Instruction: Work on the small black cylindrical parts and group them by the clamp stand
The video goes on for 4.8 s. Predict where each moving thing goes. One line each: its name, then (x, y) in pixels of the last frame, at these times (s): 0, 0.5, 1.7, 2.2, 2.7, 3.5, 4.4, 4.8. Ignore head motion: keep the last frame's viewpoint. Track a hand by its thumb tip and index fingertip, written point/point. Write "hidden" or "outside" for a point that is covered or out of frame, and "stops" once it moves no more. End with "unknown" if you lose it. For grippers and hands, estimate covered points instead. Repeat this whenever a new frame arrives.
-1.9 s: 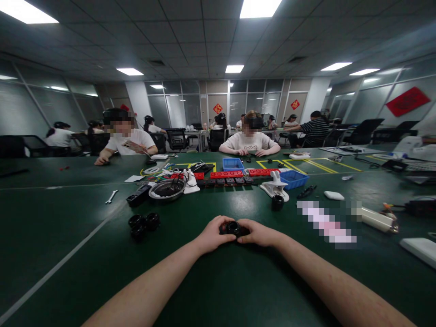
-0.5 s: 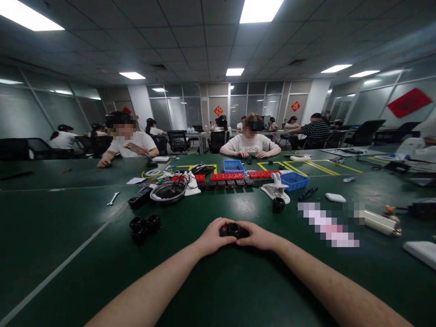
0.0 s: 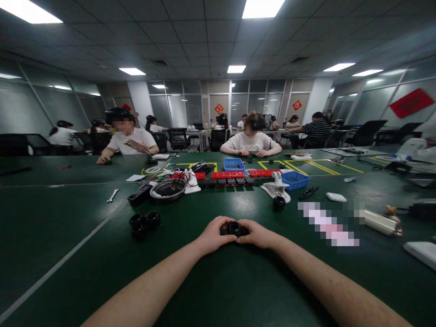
black cylindrical ring: (234, 226) (235, 228) (235, 227) (235, 228) (233, 224) (254, 207) (248, 224) (248, 224)
black cylindrical housing: (234, 233) (235, 233) (235, 233) (235, 234) (233, 231) (229, 229) (237, 244) (266, 260)
left hand: (237, 238)/(236, 224) (239, 241)/(235, 227) (237, 239)/(238, 223) (239, 241)/(236, 226) (236, 239)/(228, 216) (237, 237)/(228, 226) (246, 256)/(231, 245) (247, 279)/(237, 255)
right hand: (237, 242)/(233, 232) (234, 247)/(239, 232) (242, 243)/(236, 234) (240, 245)/(238, 233) (241, 243)/(238, 216) (249, 213)/(252, 201) (240, 253)/(243, 235) (260, 270)/(262, 256)

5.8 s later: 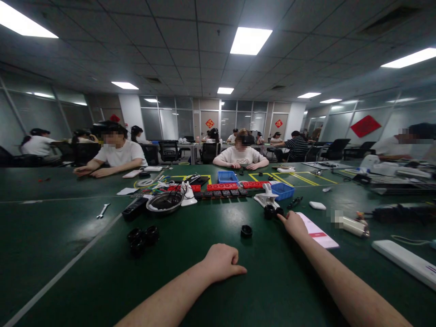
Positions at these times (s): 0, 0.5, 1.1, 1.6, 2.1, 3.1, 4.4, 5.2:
black cylindrical ring: (246, 232) (246, 232) (298, 196) (281, 207) (272, 206) (275, 209) stops
black cylindrical part with ring: (152, 233) (152, 233) (152, 233) (152, 233) (152, 233) (151, 233) (243, 242) (243, 249)
left hand: (246, 273)/(234, 268) (243, 263)/(232, 265) (245, 263)/(234, 266) (246, 260)/(236, 262) (246, 259)/(235, 264) (153, 237)/(154, 225) (247, 249)/(247, 238) (244, 258)/(247, 242)
right hand: (279, 215)/(285, 220) (241, 236)/(245, 231) (287, 200)/(294, 193) (281, 208)/(279, 200) (268, 204)/(268, 214) (240, 237)/(238, 233) (246, 230)/(241, 226) (252, 264)/(238, 252)

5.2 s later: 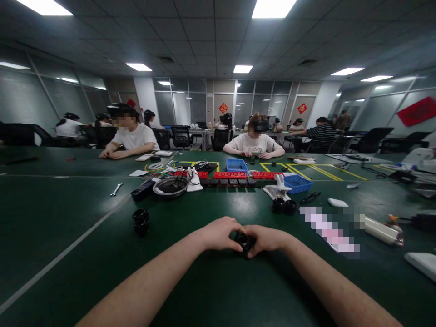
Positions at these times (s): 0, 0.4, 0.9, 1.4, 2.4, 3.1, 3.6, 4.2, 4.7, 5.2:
black cylindrical part with ring: (243, 242) (237, 232) (236, 225) (235, 224) (237, 224) (238, 229) (236, 225) (236, 225) (237, 227) (234, 223)
left hand: (242, 252)/(248, 236) (242, 241)/(236, 228) (242, 233)/(233, 218) (238, 233)/(239, 216) (239, 231)/(238, 218) (239, 238)/(238, 223) (240, 233)/(232, 223) (239, 235)/(236, 221) (238, 236)/(237, 219) (238, 230)/(232, 220)
right hand: (251, 259)/(237, 244) (237, 249)/(240, 236) (235, 233)/(239, 224) (240, 239)/(233, 222) (234, 235)/(236, 217) (244, 242)/(238, 232) (237, 235)/(242, 229) (238, 239)/(234, 217) (243, 239)/(237, 230) (234, 231)/(241, 228)

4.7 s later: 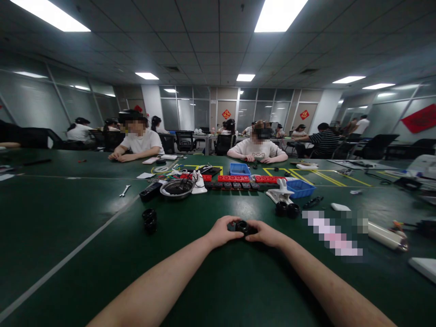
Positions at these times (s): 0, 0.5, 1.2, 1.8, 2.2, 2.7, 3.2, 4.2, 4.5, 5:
right hand: (247, 239)/(241, 230) (238, 232)/(245, 229) (248, 240)/(241, 231) (245, 242)/(242, 230) (237, 238)/(243, 229) (247, 241)/(239, 226) stops

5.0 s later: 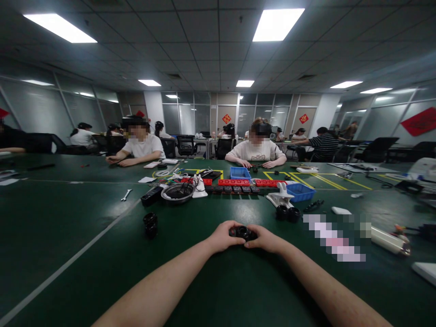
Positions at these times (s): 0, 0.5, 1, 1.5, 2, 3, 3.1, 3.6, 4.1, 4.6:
right hand: (246, 246)/(244, 236) (238, 244)/(241, 230) (246, 246)/(240, 235) (244, 246)/(243, 235) (237, 243)/(241, 228) (245, 245)/(244, 236) (243, 246)/(246, 236) (239, 245)/(242, 229) (249, 247)/(243, 237) (249, 247)/(245, 237)

